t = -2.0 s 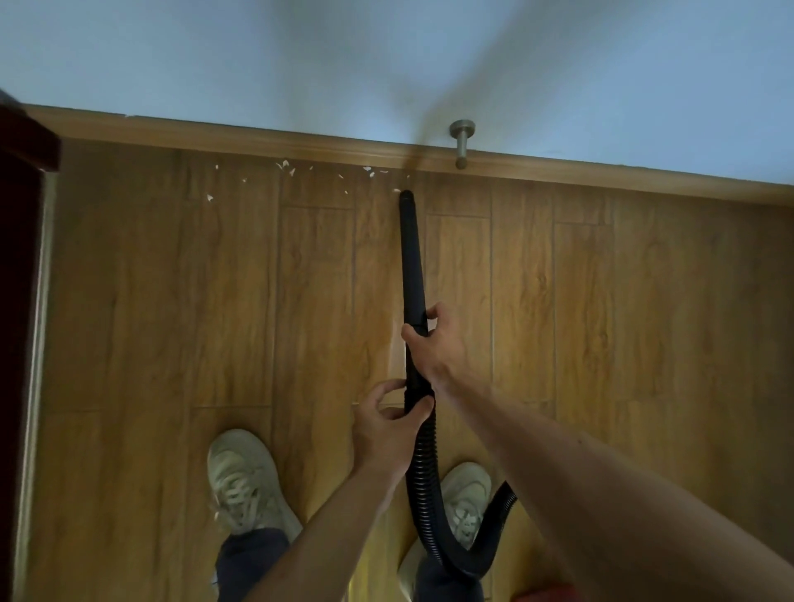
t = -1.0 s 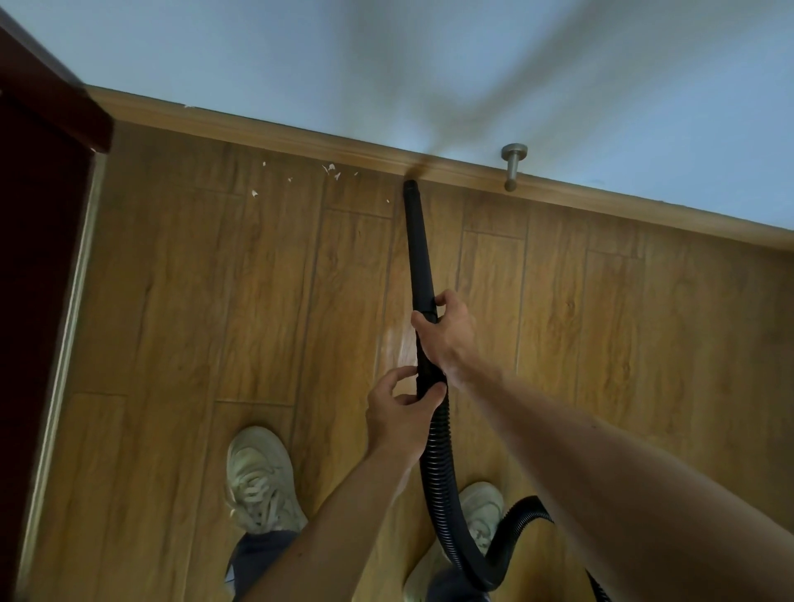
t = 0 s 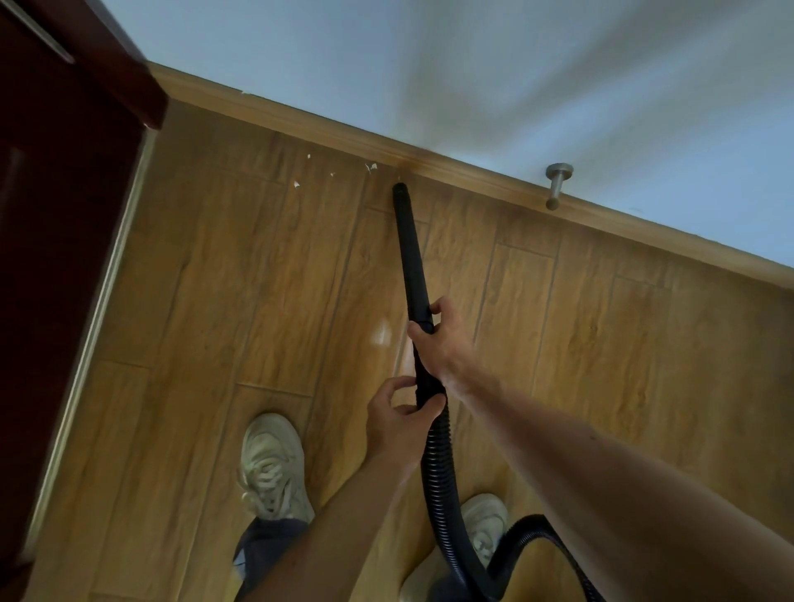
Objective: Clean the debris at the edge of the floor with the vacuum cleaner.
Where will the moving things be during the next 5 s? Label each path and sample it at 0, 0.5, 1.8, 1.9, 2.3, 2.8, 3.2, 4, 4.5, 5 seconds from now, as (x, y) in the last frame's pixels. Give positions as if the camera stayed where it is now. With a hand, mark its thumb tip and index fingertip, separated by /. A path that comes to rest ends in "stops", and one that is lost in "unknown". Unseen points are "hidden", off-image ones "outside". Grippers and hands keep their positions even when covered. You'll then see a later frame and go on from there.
black vacuum wand with ribbed hose: (417, 293) (380, 273) (294, 289) (282, 288) (236, 259) (192, 222) (270, 234) (472, 283) (549, 306) (648, 339)
left hand: (446, 397)/(427, 382) (413, 374)/(396, 363) (324, 407)/(306, 391) (315, 405)/(297, 389) (273, 362)/(260, 352) (230, 306)/(222, 300) (297, 334)/(287, 324) (459, 380)/(442, 360) (532, 391)/(518, 369) (619, 413)/(608, 391)
right hand: (411, 322)/(424, 318) (378, 303)/(390, 296) (295, 326)/(310, 316) (285, 325)/(301, 314) (245, 293)/(259, 281) (207, 253)/(217, 239) (273, 267)/(287, 255) (451, 308)/(468, 310) (520, 321)/(530, 325) (609, 349)/(621, 357)

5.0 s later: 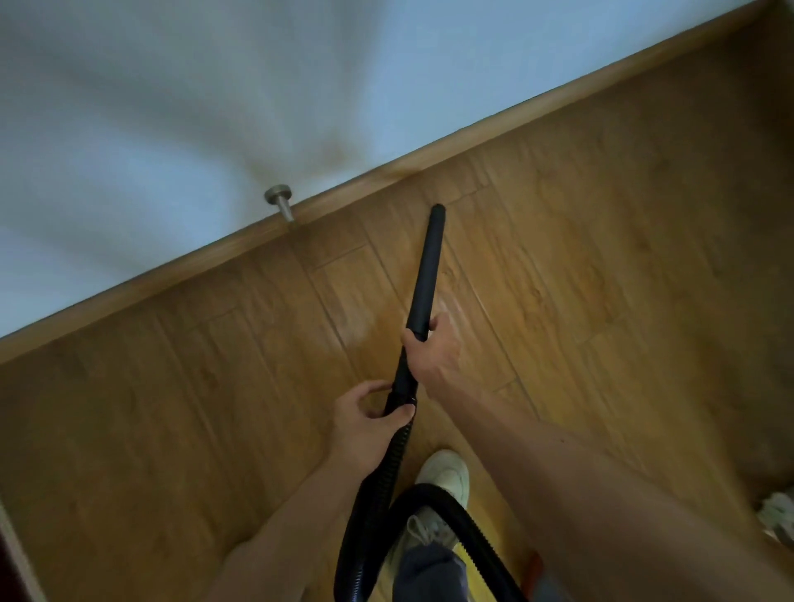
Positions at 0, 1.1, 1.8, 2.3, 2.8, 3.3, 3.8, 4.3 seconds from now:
black vacuum wand with ribbed hose: (422, 304) (471, 264) (598, 309) (528, 240) (523, 196) (545, 142) (610, 110) (660, 99)
left hand: (418, 407)/(404, 389) (437, 347)/(431, 330) (561, 376)/(558, 354) (517, 327)/(505, 310) (520, 277)/(503, 260) (538, 207)/(524, 200) (613, 173)/(594, 162) (656, 155)/(636, 147)
right hand: (410, 328)/(424, 327) (449, 283)/(463, 283) (569, 322)/(579, 331) (502, 262)/(514, 268) (502, 222)/(513, 228) (525, 169)/(534, 174) (587, 142)/(597, 147) (636, 128)/(646, 134)

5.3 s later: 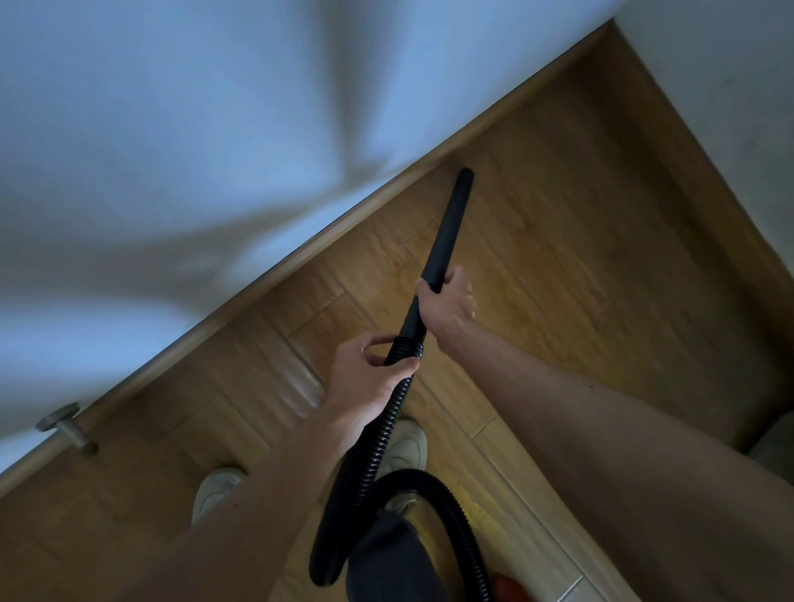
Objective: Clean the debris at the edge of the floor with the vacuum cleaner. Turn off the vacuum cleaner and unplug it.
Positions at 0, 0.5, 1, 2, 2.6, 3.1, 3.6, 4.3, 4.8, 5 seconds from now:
black vacuum wand with ribbed hose: (438, 261) (354, 324) (297, 368) (204, 509) (161, 593) outside outside outside outside outside
left hand: (421, 362)/(406, 340) (310, 455)/(300, 432) (239, 524)/(234, 491) outside outside outside outside outside outside outside
right hand: (425, 278)/(441, 281) (333, 346)/(354, 349) (273, 397)/(296, 401) (189, 549)/(212, 546) outside outside outside outside outside outside

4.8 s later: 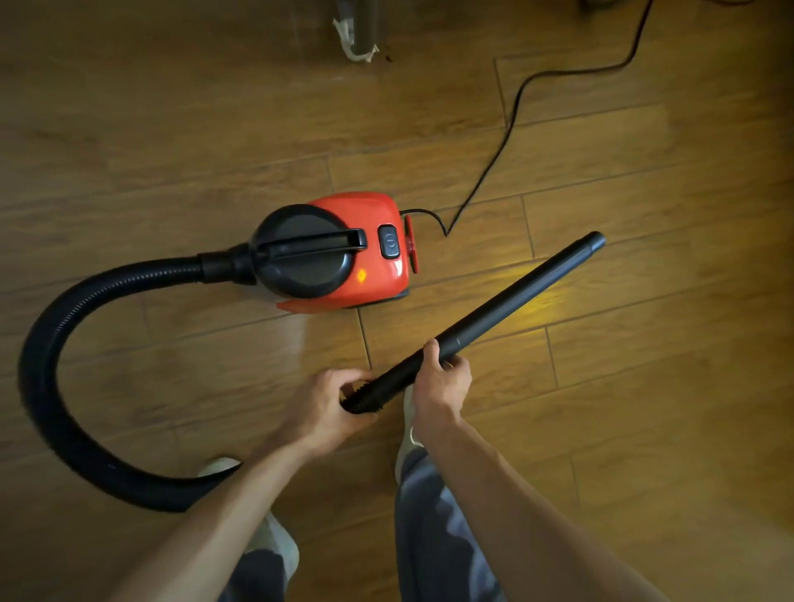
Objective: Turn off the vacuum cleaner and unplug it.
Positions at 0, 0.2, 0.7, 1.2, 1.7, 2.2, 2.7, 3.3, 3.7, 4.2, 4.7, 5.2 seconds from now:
black vacuum wand with ribbed hose: (481, 320) (463, 324) (450, 318) (453, 328) (438, 350) (423, 349) (420, 332) (423, 312) stops
left hand: (377, 410)/(377, 372) (377, 400)/(377, 366) (363, 385)/(359, 354) (363, 388)/(362, 355) (346, 405)/(359, 379) (309, 379)/(314, 361) (285, 382)/(285, 348) (295, 390)/(303, 297) unknown
right hand: (434, 339)/(435, 349) (427, 338)/(447, 345) (378, 292)/(389, 234) (369, 304)/(382, 242) (387, 354)/(397, 368) (361, 350)/(371, 360) (356, 370)/(376, 367) (417, 438)/(464, 380) unknown

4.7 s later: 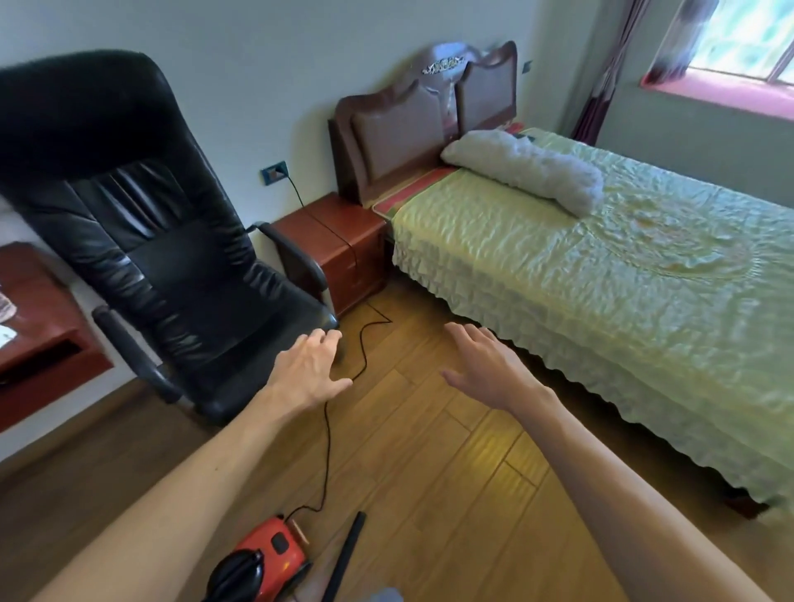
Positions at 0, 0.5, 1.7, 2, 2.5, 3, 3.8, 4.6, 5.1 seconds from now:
black power plug with cord: (282, 169) (282, 169) (282, 169) (282, 169) (282, 169) (282, 169) (281, 173) (299, 189) (282, 169)
left hand: (354, 374)/(339, 326) (397, 293)/(380, 261) (402, 182)/(380, 165) (368, 171)/(346, 159) (326, 155)/(306, 149) (304, 171)/(289, 171) (303, 195)/(301, 195) (322, 211)/(320, 209) (314, 195)/(312, 194)
right hand: (438, 366)/(446, 316) (452, 279)/(452, 242) (436, 162)/(427, 147) (401, 153)/(391, 139) (343, 134)/(335, 124) (296, 144)/(295, 143) (279, 172)/(285, 175) (298, 192)/(305, 189) (281, 169)/(289, 170)

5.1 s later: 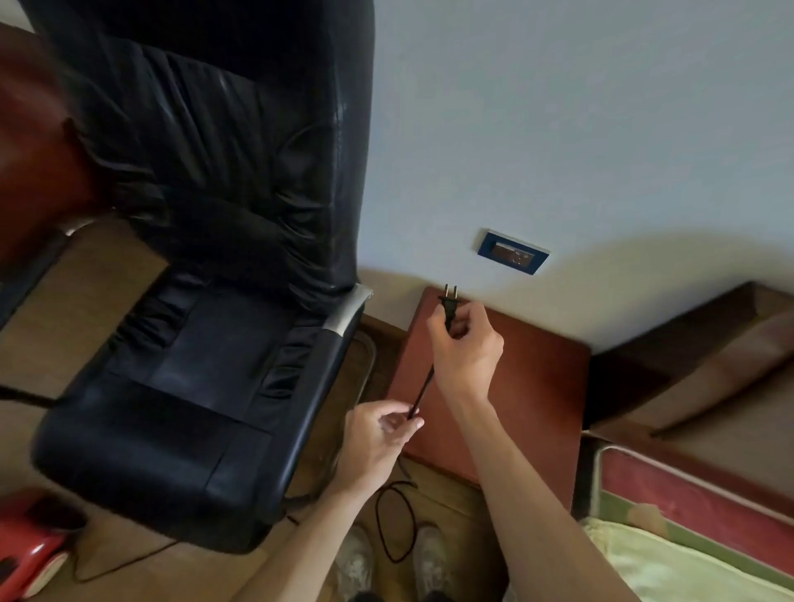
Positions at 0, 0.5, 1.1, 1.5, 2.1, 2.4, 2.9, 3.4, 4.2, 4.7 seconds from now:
black power plug with cord: (449, 305) (255, 370) outside outside hidden outside outside outside outside outside
left hand: (424, 422)/(422, 416) (310, 538)/(304, 532) outside outside outside outside outside outside outside outside
right hand: (440, 309)/(449, 327) (241, 387)/(276, 405) outside outside unknown

